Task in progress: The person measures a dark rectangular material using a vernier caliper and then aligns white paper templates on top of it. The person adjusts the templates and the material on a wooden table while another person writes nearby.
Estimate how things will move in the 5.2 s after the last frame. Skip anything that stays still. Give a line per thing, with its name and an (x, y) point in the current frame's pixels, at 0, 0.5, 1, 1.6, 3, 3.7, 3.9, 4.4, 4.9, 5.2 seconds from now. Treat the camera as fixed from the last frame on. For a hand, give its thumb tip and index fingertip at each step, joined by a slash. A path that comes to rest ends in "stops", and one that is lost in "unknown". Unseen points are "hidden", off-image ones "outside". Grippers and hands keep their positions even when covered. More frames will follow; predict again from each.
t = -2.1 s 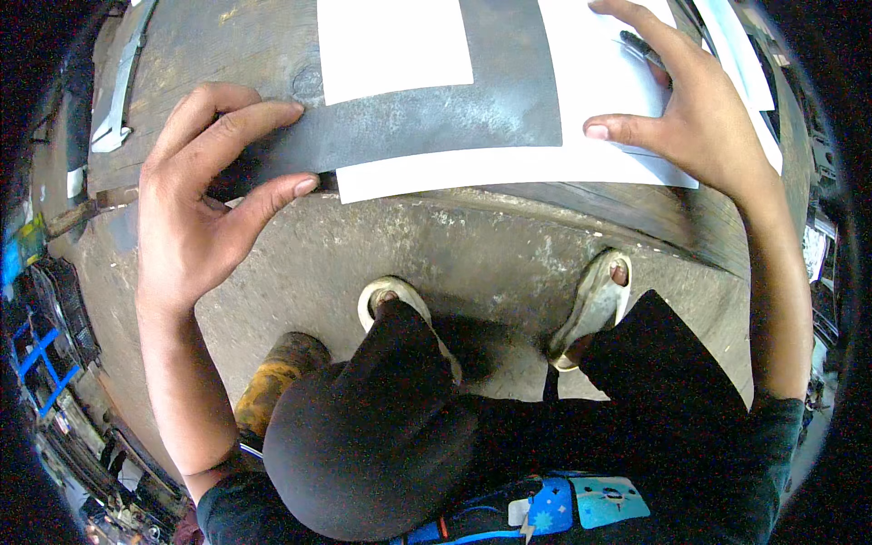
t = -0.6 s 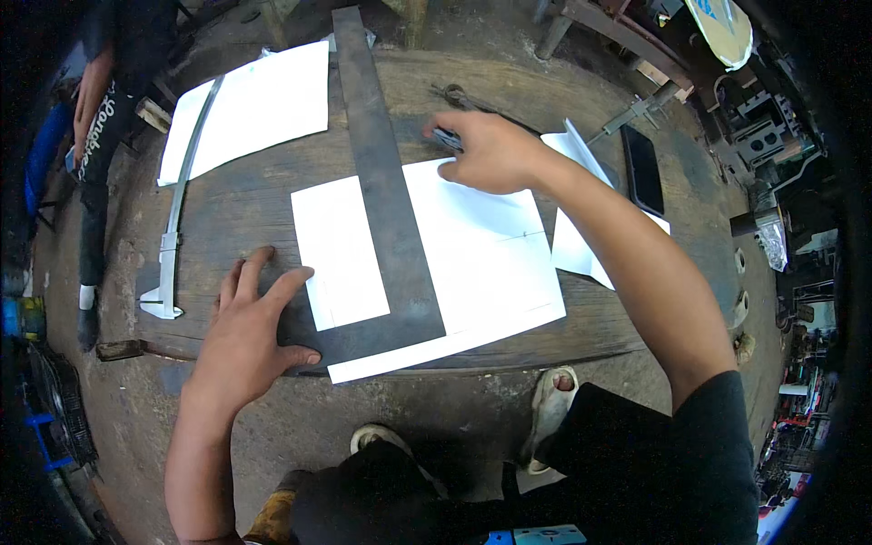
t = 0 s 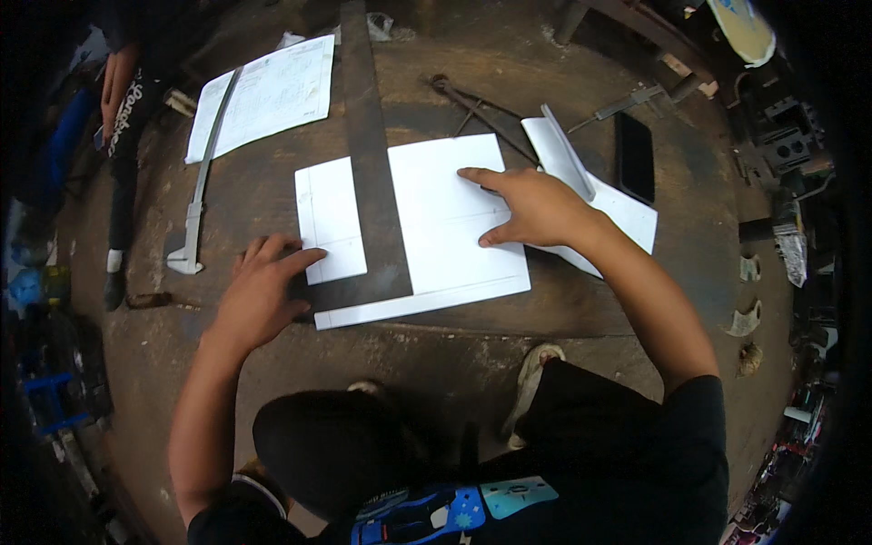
large silver vernier caliper: (206, 166) (206, 166) (206, 166) (206, 166) (212, 161) (361, 339) (427, 200) (439, 211) (411, 257) (390, 239)
black pen: hidden hidden hidden hidden (551, 240) (587, 252) stops
left hand: (299, 312)/(314, 255) (351, 305)/(348, 271) (346, 303)/(345, 271) (347, 301)/(346, 271) (206, 222)/(188, 218) (328, 367)/(349, 312) (107, 218)/(302, 182) (300, 257)/(311, 312) (302, 300)/(311, 319) (287, 296)/(289, 307)
right hand: (485, 247)/(460, 174) (463, 257)/(449, 190) (460, 257)/(445, 187) (458, 256)/(446, 186) (574, 255)/(555, 236) (406, 343)/(303, 281) (445, 265)/(420, 159) (440, 250)/(455, 180) (428, 285)/(453, 236) (530, 222)/(542, 187)

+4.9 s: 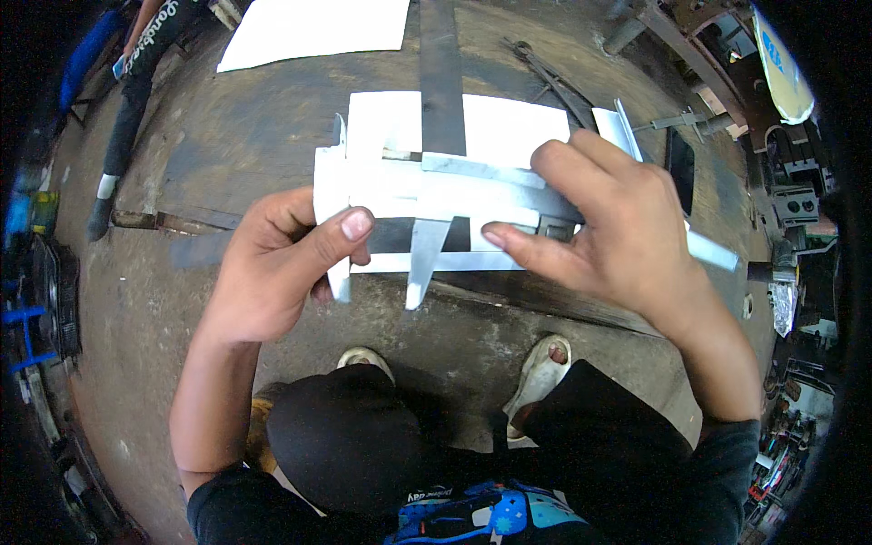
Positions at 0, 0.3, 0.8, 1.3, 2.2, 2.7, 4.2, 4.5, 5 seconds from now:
large silver vernier caliper: (525, 193) (464, 182) (478, 200) (514, 203) (560, 119) (564, 154) (581, 266) (583, 276) (586, 290)
left hand: (367, 221)/(362, 251) (318, 227)/(314, 244) (328, 248)/(319, 240) (312, 243)/(308, 242) (237, 116)/(256, 155) (230, 144)/(248, 185) (157, 248)/(174, 286) (148, 255)/(169, 291) (135, 274)/(162, 301)
right hand: (513, 236)/(556, 187) (599, 201)/(617, 170) (605, 218)/(619, 186) (601, 220)/(615, 188) (632, 181)/(644, 145) (637, 206)/(646, 170) (627, 303)/(658, 252) (624, 315)/(652, 260) (617, 329)/(632, 266)

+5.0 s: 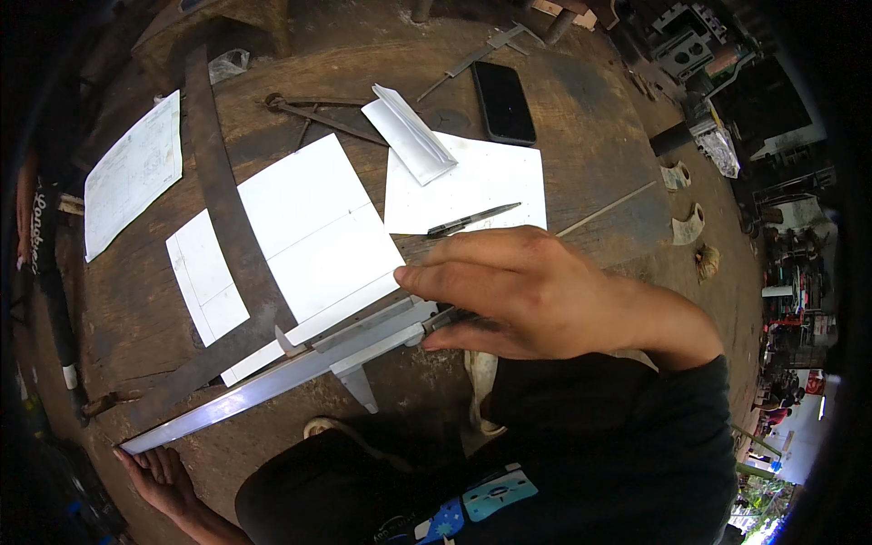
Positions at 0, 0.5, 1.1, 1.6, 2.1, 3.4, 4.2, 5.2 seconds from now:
large silver vernier caliper: (302, 368) (300, 293) (295, 318) (293, 331) (296, 331) (316, 258) (320, 251) (300, 264)
left hand: (115, 449)/(140, 461) (126, 399)/(151, 417) (120, 406)/(145, 420) (123, 416)/(145, 428) (127, 413)/(151, 428) (189, 359)/(184, 344) (188, 354)/(188, 344) (195, 347)/(195, 340)
right hand: (443, 342)/(408, 279) (441, 260)/(405, 196) (447, 290)/(412, 239) (443, 298)/(412, 249) (451, 313)/(418, 246) (457, 205)/(437, 170) (435, 215)/(418, 180) (440, 214)/(420, 179)

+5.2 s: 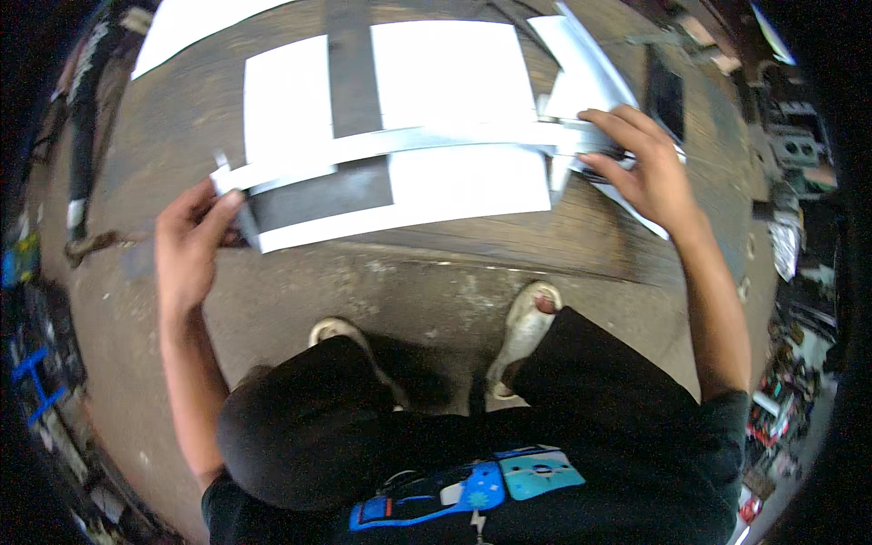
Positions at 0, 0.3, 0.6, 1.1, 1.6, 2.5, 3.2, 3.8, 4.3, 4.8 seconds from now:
large silver vernier caliper: (422, 136) (404, 139) (410, 138) (371, 41) (382, 74) (416, 216) (418, 228) (426, 222) (415, 217) (414, 216)
left hand: (235, 193)/(237, 187) (246, 190)/(247, 177) (244, 191)/(243, 177) (180, 115)/(188, 109) (140, 166)/(147, 150) (74, 297)/(75, 261) (72, 307)/(73, 279) (74, 307)/(78, 275) (74, 300)/(76, 277) (73, 296)/(81, 287)
right hand: (589, 160)/(585, 116) (593, 157)/(589, 114) (591, 158)/(587, 115) (560, 72)/(552, 25) (574, 113)/(565, 52) (637, 258)/(656, 156) (631, 274)/(651, 175) (635, 262)/(655, 162) (630, 259)/(645, 155) (626, 255)/(638, 154)

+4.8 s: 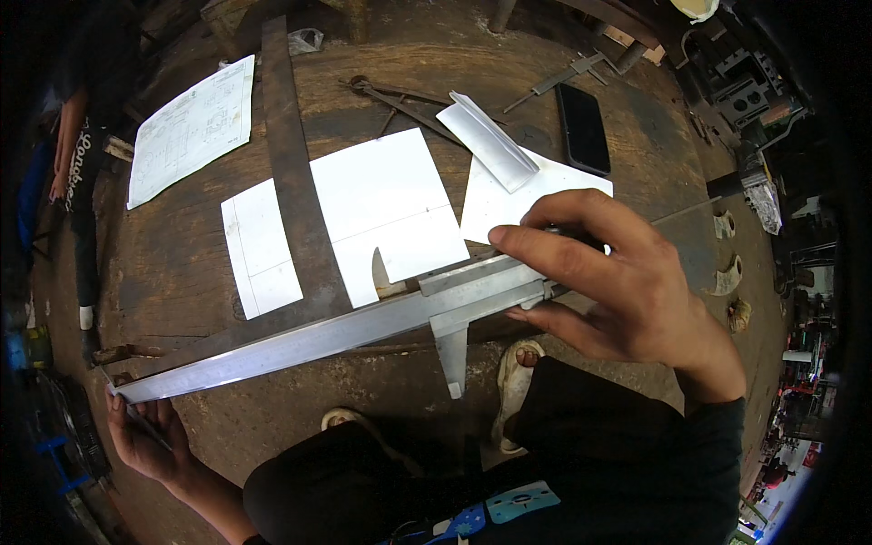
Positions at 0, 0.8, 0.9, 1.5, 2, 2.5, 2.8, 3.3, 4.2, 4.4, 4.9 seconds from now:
large silver vernier caliper: (354, 330) (353, 336) (353, 334) (348, 340) (307, 357) (337, 338) (344, 333) (346, 331) (339, 350) (339, 352) (305, 359)
left hand: (111, 397)/(117, 391) (112, 400)/(119, 388) (111, 394)/(120, 391) (114, 401)/(122, 374) (121, 394)/(136, 383) (114, 397)/(124, 382) (114, 393)/(125, 380) (114, 393)/(125, 381) (121, 395)/(131, 383) (121, 395)/(130, 383) (132, 392)/(151, 385)
right hand: (530, 318)/(496, 243) (525, 325)/(492, 252) (527, 325)/(493, 252) (527, 320)/(497, 250) (537, 312)/(508, 240) (535, 308)/(515, 220) (540, 312)/(510, 223) (554, 292)/(538, 218) (566, 314)/(527, 248) (564, 313)/(527, 252) (568, 297)/(534, 240)

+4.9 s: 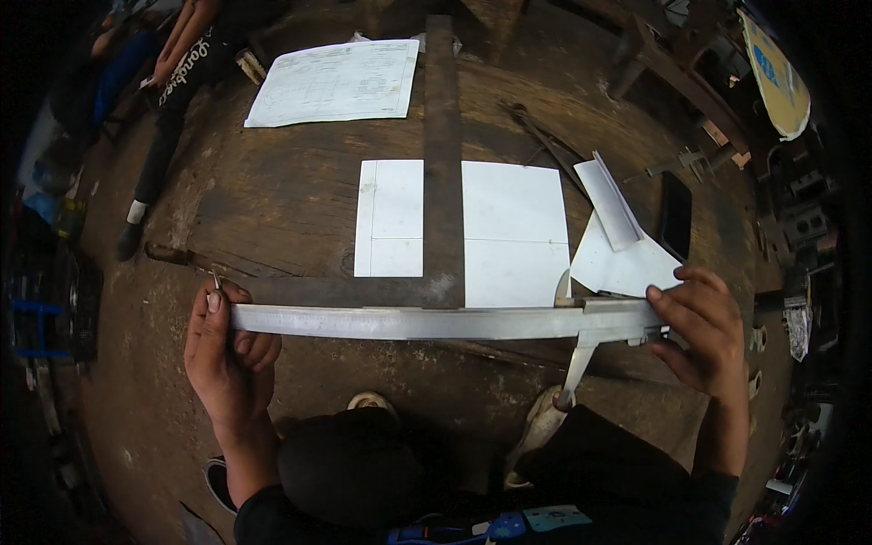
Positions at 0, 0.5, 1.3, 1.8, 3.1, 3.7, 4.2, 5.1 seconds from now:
large silver vernier caliper: (456, 324) (512, 346) (601, 348) (585, 353) (565, 348) (536, 336) (574, 310) (224, 147)
left hand: (207, 296)/(236, 297) (221, 323)/(258, 327) (293, 359)/(333, 354) (287, 355)/(323, 354) (328, 335)/(345, 334) (263, 318)/(279, 317) (315, 323)/(293, 263) (149, 246)/(163, 247)
right hand: (646, 345)/(646, 290) (654, 345)/(665, 287) (643, 371)/(655, 300) (634, 367)/(637, 311) (597, 393)/(595, 310) (606, 355)/(618, 302) (433, 346)/(452, 322) (658, 144)/(673, 157)

